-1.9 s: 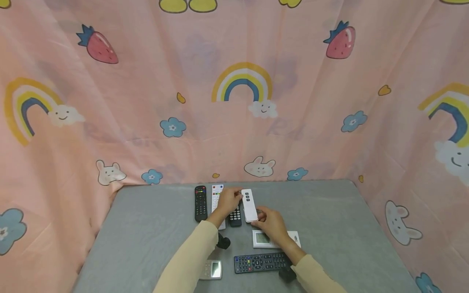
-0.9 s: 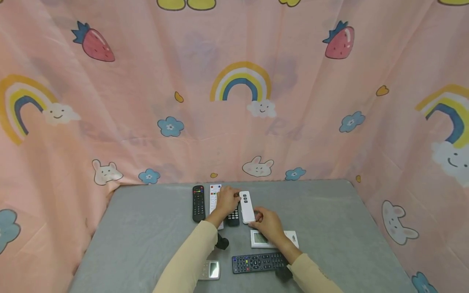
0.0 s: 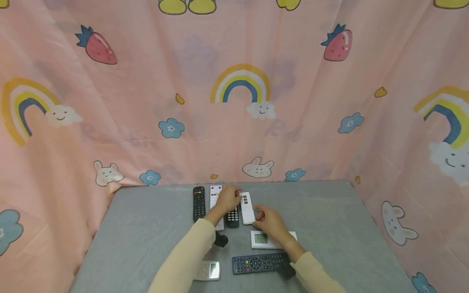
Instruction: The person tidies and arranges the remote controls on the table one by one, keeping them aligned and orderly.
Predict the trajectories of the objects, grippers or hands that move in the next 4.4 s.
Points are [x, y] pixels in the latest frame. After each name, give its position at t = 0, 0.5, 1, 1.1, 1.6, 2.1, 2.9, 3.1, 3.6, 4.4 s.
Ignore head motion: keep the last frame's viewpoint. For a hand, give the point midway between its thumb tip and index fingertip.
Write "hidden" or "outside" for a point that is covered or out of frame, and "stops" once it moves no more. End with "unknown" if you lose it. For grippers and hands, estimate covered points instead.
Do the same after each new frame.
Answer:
white rectangular remote with display: [273, 240] [273, 240] [273, 240] [273, 240] [275, 240] [275, 240] [275, 231] [275, 230] [272, 222] [270, 215]
left hand: [248, 192] [252, 203] [256, 234] [256, 236] [258, 238] [259, 239] [259, 229] [258, 226] [256, 217] [255, 201]
right hand: [260, 214] [267, 214] [281, 225] [285, 227] [296, 235] [298, 239] [299, 233] [299, 232] [298, 226] [294, 227]

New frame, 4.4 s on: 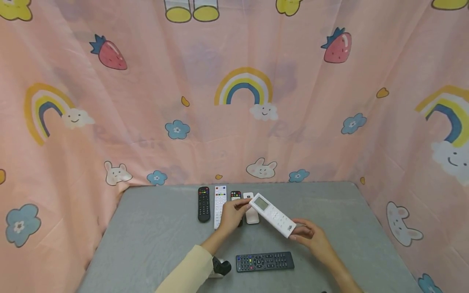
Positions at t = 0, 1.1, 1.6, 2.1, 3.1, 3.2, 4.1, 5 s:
white rectangular remote with display: [273, 215] [271, 213] [272, 212] [270, 209] stops
left hand: [258, 201] [263, 199] [265, 197] stops
right hand: [297, 227] [287, 225] [287, 224] [284, 222] [281, 219] stops

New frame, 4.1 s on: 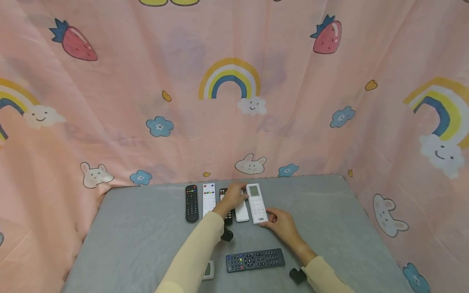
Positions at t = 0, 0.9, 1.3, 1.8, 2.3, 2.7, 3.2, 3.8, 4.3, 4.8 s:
long black remote: [255, 260] [255, 260] [255, 260] [255, 260] [255, 260] [256, 260] [255, 260] [255, 259] [254, 249] [255, 240]
left hand: [255, 190] [256, 190] [254, 181] [240, 199] [234, 242] [236, 258] [236, 259] [236, 258] [234, 246] [235, 234]
right hand: [269, 217] [269, 218] [271, 217] [276, 219] [279, 241] [281, 249] [282, 255] [283, 256] [282, 247] [283, 243]

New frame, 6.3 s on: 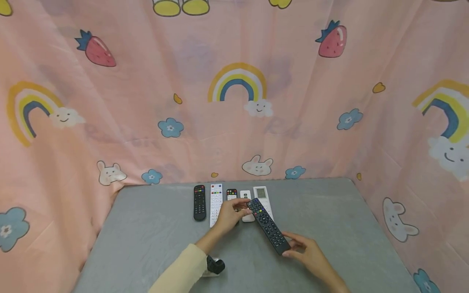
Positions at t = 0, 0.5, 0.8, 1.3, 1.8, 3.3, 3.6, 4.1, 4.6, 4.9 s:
long black remote: [268, 226] [269, 227] [271, 224] [277, 218] [280, 210] stops
left hand: [258, 205] [259, 206] [263, 203] [271, 198] [276, 190] stops
right hand: [288, 242] [288, 242] [289, 239] [293, 235] [294, 227] [293, 223] stops

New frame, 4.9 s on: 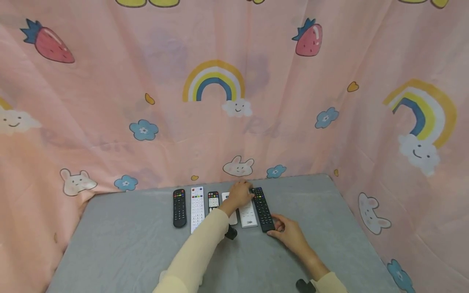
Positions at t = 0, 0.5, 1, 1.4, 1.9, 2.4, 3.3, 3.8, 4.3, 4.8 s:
rounded gray-white remote with display: [180, 278] [180, 278] [180, 278] [180, 278] [182, 278] [182, 279] [193, 263] [219, 252] [245, 236] [268, 218]
left hand: [260, 189] [254, 191] [208, 223] [176, 260] [175, 279] [176, 277] [185, 266] [211, 260] [237, 246] [264, 229]
right hand: [276, 222] [274, 218] [246, 239] [222, 261] [210, 275] [210, 274] [220, 255] [242, 240] [265, 223] [284, 204]

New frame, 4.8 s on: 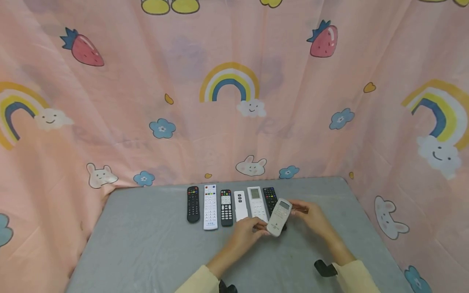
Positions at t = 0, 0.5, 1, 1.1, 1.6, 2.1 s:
rounded gray-white remote with display: [279, 217] [288, 207] stops
left hand: [275, 228] [288, 219] [293, 215] stops
right hand: [296, 205] [300, 192] [298, 187] stops

